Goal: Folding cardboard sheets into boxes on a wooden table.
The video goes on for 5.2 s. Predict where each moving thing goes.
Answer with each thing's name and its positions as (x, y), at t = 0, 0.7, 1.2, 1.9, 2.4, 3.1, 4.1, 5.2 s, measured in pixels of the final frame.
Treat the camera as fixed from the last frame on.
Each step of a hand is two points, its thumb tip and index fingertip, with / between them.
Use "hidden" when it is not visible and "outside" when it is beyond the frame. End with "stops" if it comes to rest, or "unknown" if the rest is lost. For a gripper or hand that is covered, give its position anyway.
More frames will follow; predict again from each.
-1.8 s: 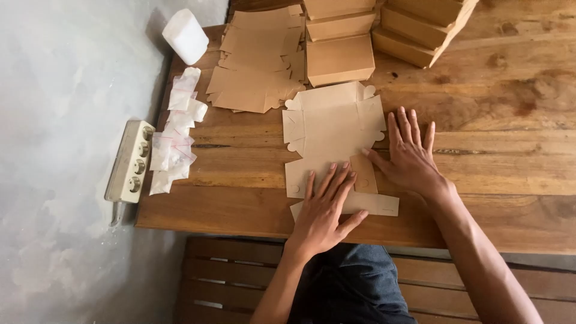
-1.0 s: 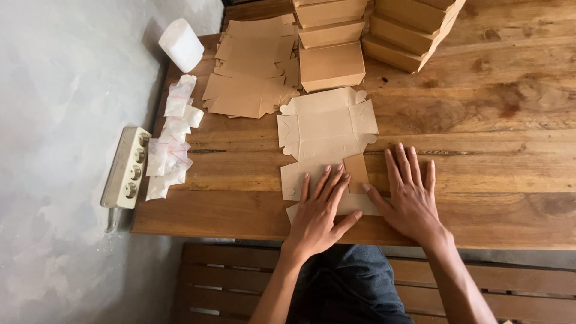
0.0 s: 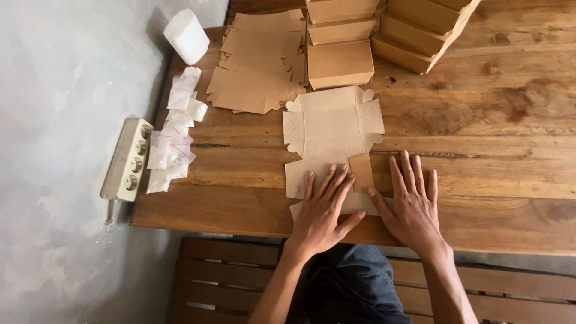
flat die-cut cardboard box blank: (333, 152) (333, 151) (333, 151) (334, 152) (332, 151) (334, 151) (338, 150) (342, 160)
left hand: (367, 215)/(354, 176) (367, 212)/(354, 173) (368, 213)/(354, 176) (369, 213)/(355, 176) (367, 213)/(354, 176) (368, 213)/(354, 176) (330, 201)/(323, 176) (315, 169)/(290, 146)
right hand: (367, 192)/(391, 159) (371, 176)/(389, 147) (366, 181)/(386, 150) (367, 171)/(391, 141) (367, 179)/(389, 150) (366, 167)/(385, 139) (384, 183)/(374, 156) (333, 212)/(325, 181)

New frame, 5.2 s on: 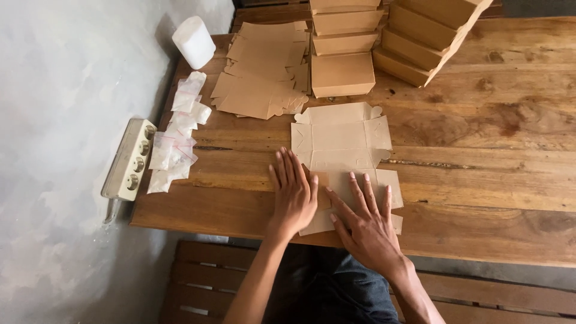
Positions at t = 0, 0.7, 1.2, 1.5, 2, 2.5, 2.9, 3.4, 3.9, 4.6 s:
left hand: (315, 175)/(292, 152) (317, 194)/(293, 168) (316, 187)/(290, 163) (314, 173)/(288, 151) (314, 197)/(294, 168) (313, 178)/(291, 154) (313, 173)/(293, 148) (316, 196)/(296, 165) (316, 192)/(297, 164) (319, 192)/(301, 165)

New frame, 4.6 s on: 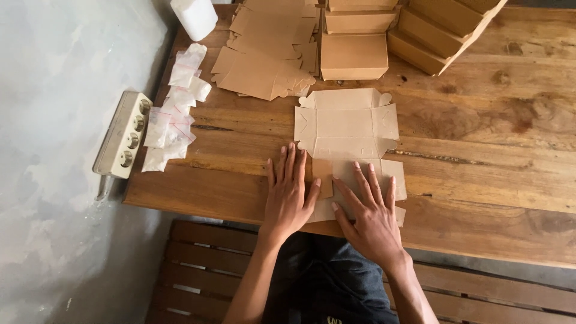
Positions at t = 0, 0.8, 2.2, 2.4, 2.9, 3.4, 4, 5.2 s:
flat die-cut cardboard box blank: (347, 156) (348, 156) (349, 156) (349, 156) (349, 157) (353, 158) (354, 156) (372, 164)
left hand: (321, 181)/(304, 151) (321, 181)/(306, 151) (322, 182)/(307, 152) (322, 181)/(307, 151) (322, 182)/(307, 151) (326, 181)/(309, 150) (329, 173)/(305, 139) (311, 171)/(302, 162)
right hand: (334, 207)/(332, 181) (333, 207)/(332, 180) (333, 208)/(333, 182) (334, 208)/(334, 182) (334, 208)/(334, 182) (334, 209)/(334, 182) (336, 208)/(335, 181) (462, 206)/(423, 187)

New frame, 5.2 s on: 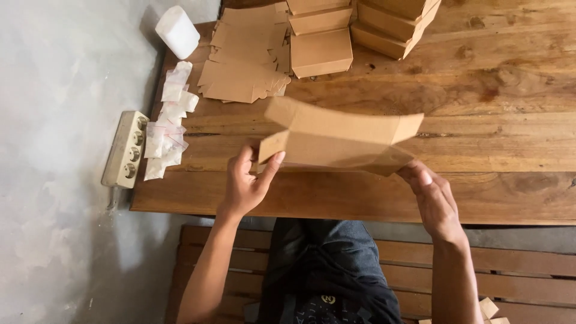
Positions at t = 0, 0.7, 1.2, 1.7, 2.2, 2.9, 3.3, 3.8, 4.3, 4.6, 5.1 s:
flat die-cut cardboard box blank: (337, 144) (319, 164) (320, 174) stops
left hand: (285, 157)/(275, 150) (280, 145)/(273, 142) (345, 179)/(333, 138) (345, 182)/(335, 149) (344, 181)/(333, 148) (345, 180)/(333, 148) (345, 179)/(334, 148) (344, 182)/(334, 148) (345, 180)/(333, 148) (345, 180)/(333, 149) (333, 183)/(318, 141)
right hand: (422, 171)/(389, 160) (370, 147)/(370, 145) (346, 156)/(348, 140) (344, 146)/(363, 118) (343, 143)/(364, 116) (340, 143)/(363, 115) (341, 135)/(364, 108) (344, 162)/(364, 133) (347, 132)/(365, 103) (343, 156)/(366, 128) (341, 136)/(358, 109)

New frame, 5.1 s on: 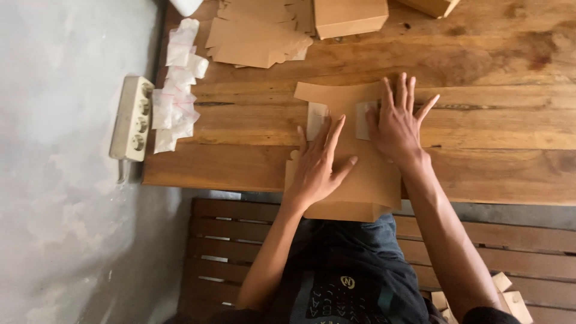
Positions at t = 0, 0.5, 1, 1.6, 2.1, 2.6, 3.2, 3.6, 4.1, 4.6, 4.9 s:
flat die-cut cardboard box blank: (344, 151) (339, 152) (339, 152) (344, 153) (343, 153) (341, 151) (341, 149) (310, 73) (336, 145) stops
left hand: (359, 160)/(346, 113) (309, 141)/(289, 111) (310, 103)/(278, 84) (309, 132)/(280, 109) (308, 110)/(278, 92) (312, 134)/(282, 111) (304, 124)/(299, 122) (272, 90)/(273, 88) (365, 187)/(359, 165) (360, 184)/(347, 140) (358, 186)/(349, 141)
right hand: (366, 108)/(386, 77) (321, 144)/(317, 121) (322, 144)/(316, 119) (322, 143)/(322, 122) (322, 143)/(323, 121) (323, 145)/(323, 122) (397, 120)/(408, 85) (402, 116)/(408, 95) (408, 119)/(401, 100) (366, 121)/(374, 99) (364, 113)/(378, 99)

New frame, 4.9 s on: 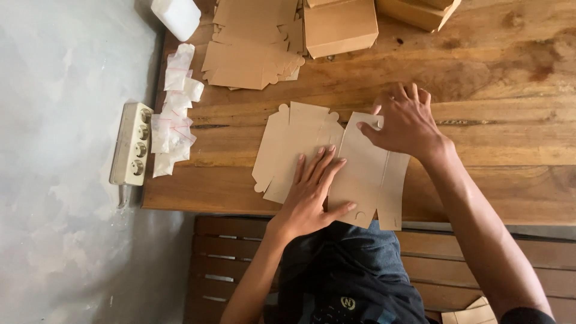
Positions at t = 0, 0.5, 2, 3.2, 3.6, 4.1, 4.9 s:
flat die-cut cardboard box blank: (333, 163) (334, 163) (345, 165) (343, 149) (340, 142) (337, 149) (334, 146)
left hand: (355, 207)/(344, 160) (356, 204)/(345, 158) (367, 209)/(355, 163) (357, 155)/(350, 149) (363, 137)/(365, 106) (354, 143)/(365, 113) (354, 138)/(363, 104)
right hand: (360, 130)/(375, 115) (376, 135)/(385, 113) (386, 138)/(391, 134) (495, 80)/(484, 60) unknown

